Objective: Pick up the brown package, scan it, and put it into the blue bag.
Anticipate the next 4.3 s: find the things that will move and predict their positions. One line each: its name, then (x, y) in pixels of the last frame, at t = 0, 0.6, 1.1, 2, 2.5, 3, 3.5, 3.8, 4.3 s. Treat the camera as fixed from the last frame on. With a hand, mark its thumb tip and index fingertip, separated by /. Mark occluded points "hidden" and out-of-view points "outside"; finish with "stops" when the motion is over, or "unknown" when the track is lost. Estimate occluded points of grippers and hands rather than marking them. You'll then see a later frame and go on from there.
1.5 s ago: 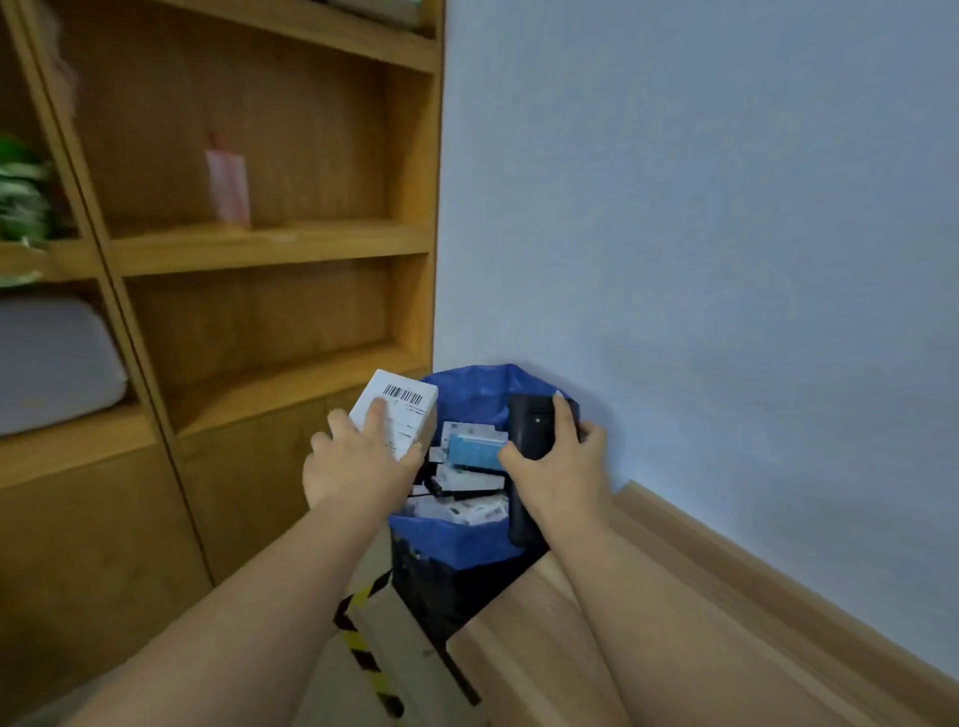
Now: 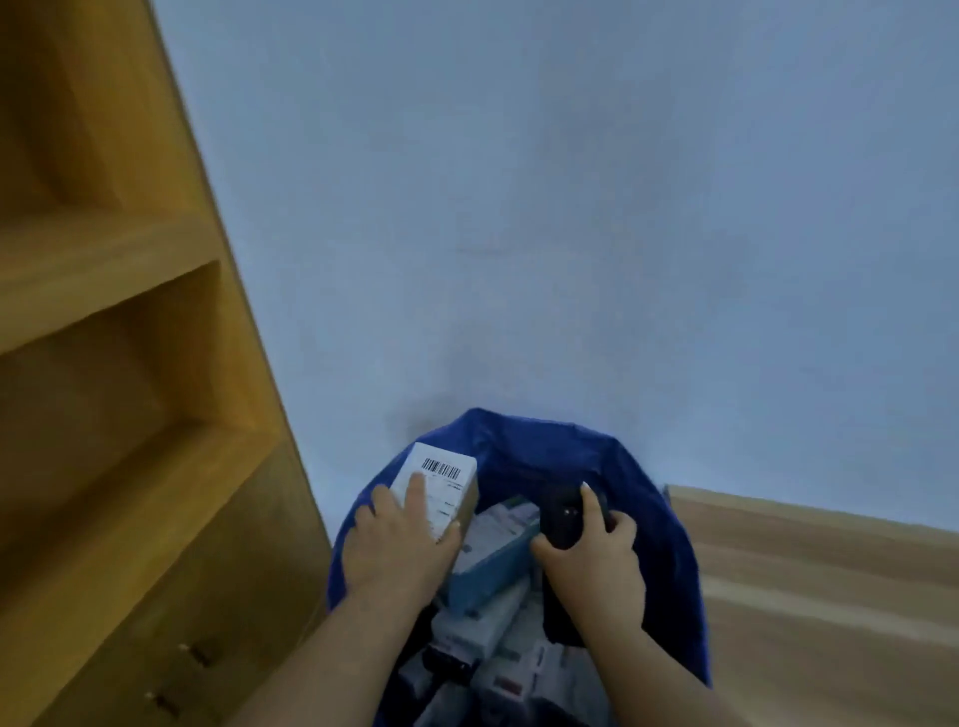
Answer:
small brown package with white barcode label: (437, 492) (529, 607) (533, 620) (572, 701) hidden hidden hidden hidden hidden
black handheld scanner: (571, 558) (598, 652) (585, 680) outside hidden hidden hidden hidden outside
left hand: (459, 511)/(416, 462) (536, 619)/(526, 558) (534, 637)/(532, 571) (676, 575)/(645, 502) outside unknown
right hand: (537, 533)/(590, 482) (577, 623)/(650, 617) (563, 657)/(629, 656) (846, 693)/(952, 620) unknown

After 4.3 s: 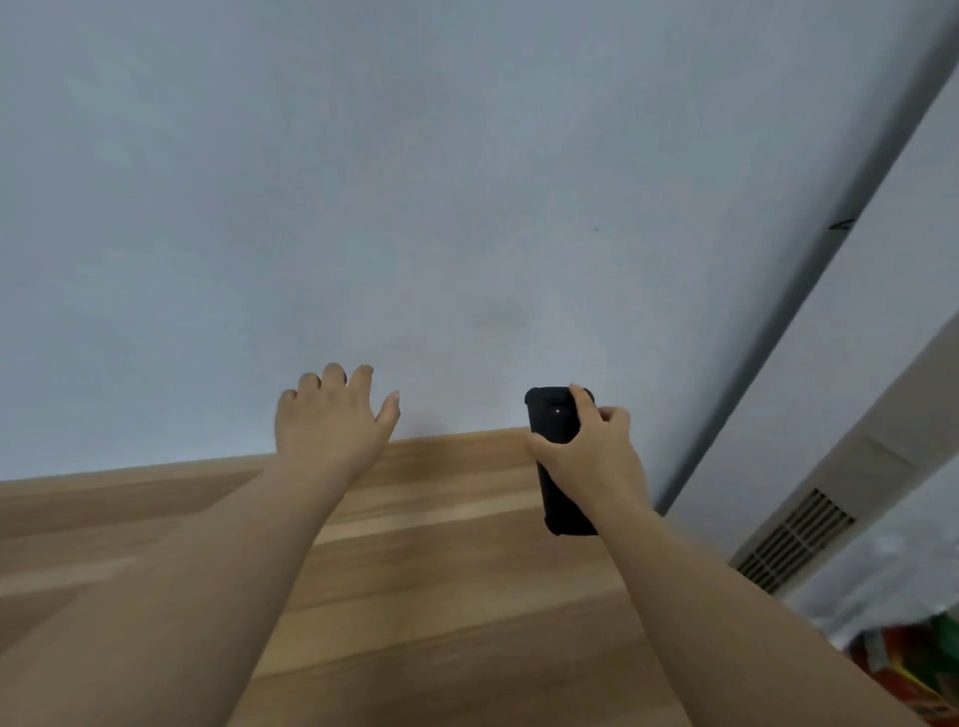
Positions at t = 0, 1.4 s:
black handheld scanner: (565, 459) (581, 656)
left hand: (390, 391)/(362, 369) (451, 654)/(413, 626)
right hand: (535, 433)/(574, 383) (546, 652)/(569, 589)

